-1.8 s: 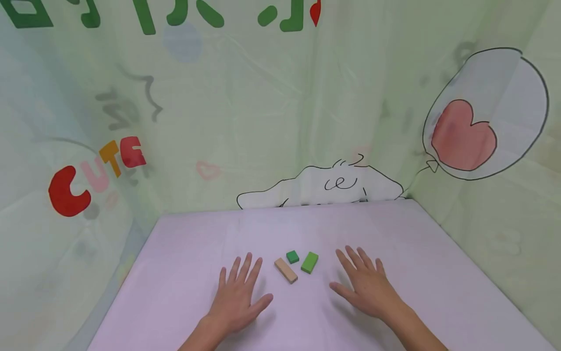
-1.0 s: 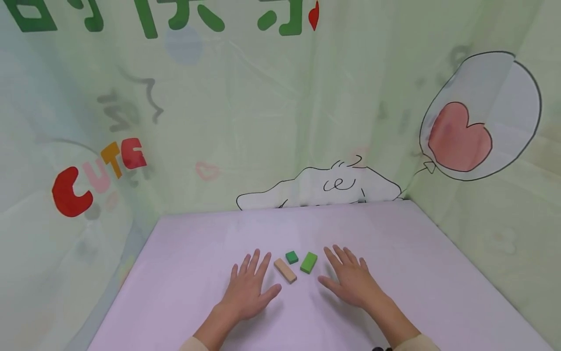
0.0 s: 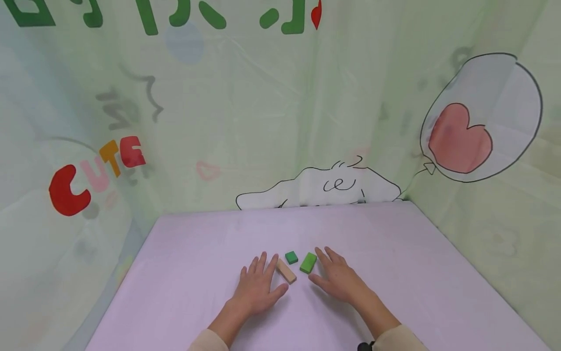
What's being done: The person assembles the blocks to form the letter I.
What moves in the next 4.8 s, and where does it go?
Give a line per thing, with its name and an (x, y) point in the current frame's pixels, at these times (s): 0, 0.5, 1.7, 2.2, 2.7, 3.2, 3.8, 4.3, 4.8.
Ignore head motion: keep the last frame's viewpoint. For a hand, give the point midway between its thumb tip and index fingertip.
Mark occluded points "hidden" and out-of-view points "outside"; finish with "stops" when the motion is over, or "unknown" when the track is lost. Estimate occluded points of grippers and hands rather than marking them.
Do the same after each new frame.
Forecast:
plain wooden rectangular block: (287, 271) (287, 271) (287, 272) (289, 273) (292, 276) (296, 279) (296, 291) (301, 299) (302, 304)

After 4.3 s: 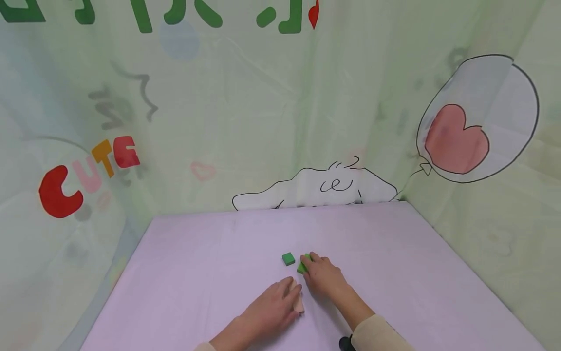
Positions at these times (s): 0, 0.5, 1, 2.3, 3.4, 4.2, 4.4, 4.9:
light green rectangular block: (303, 264) (303, 265) (304, 264) (303, 265) (305, 264) (305, 268) (307, 272) (307, 283)
right hand: (317, 265) (317, 266) (317, 266) (317, 265) (317, 265) (317, 272) (317, 275) (318, 290)

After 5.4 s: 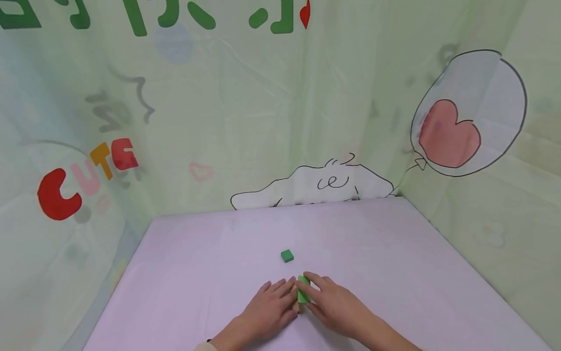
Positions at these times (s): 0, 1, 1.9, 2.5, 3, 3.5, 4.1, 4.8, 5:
light green rectangular block: (303, 290) (302, 306) (300, 316) (298, 320) (298, 323) (300, 329) stops
right hand: (314, 294) (310, 312) (308, 325) (306, 328) (305, 330) (309, 327) stops

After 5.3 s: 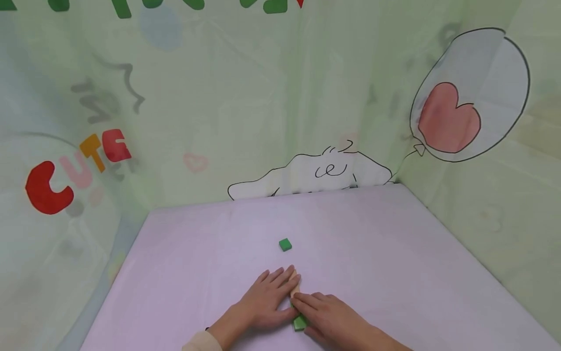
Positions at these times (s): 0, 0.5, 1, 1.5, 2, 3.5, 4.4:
right hand: (310, 314) (310, 314) (309, 315) (310, 313) (310, 313) (310, 271) (307, 254)

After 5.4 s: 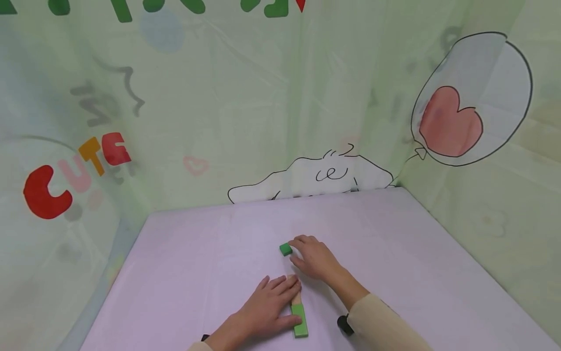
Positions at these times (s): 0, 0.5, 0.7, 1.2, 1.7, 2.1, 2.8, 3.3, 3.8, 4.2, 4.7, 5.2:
small dark green square block: (286, 250) (286, 249) (285, 249) (285, 250) (285, 248) (286, 249) (287, 248) (286, 251) (289, 255) (290, 257) (290, 260) (290, 262)
right hand: (303, 250) (299, 253) (297, 254) (297, 253) (297, 250) (301, 249) (302, 248) (302, 250) (304, 253) (304, 257) (304, 261) (306, 262)

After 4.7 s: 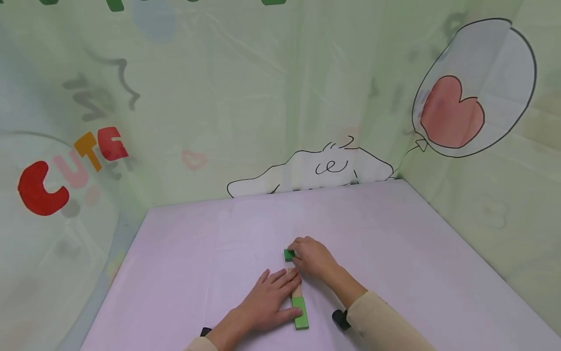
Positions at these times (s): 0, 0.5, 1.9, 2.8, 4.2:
right hand: (304, 255) (305, 256) (305, 257) (307, 255) (316, 259)

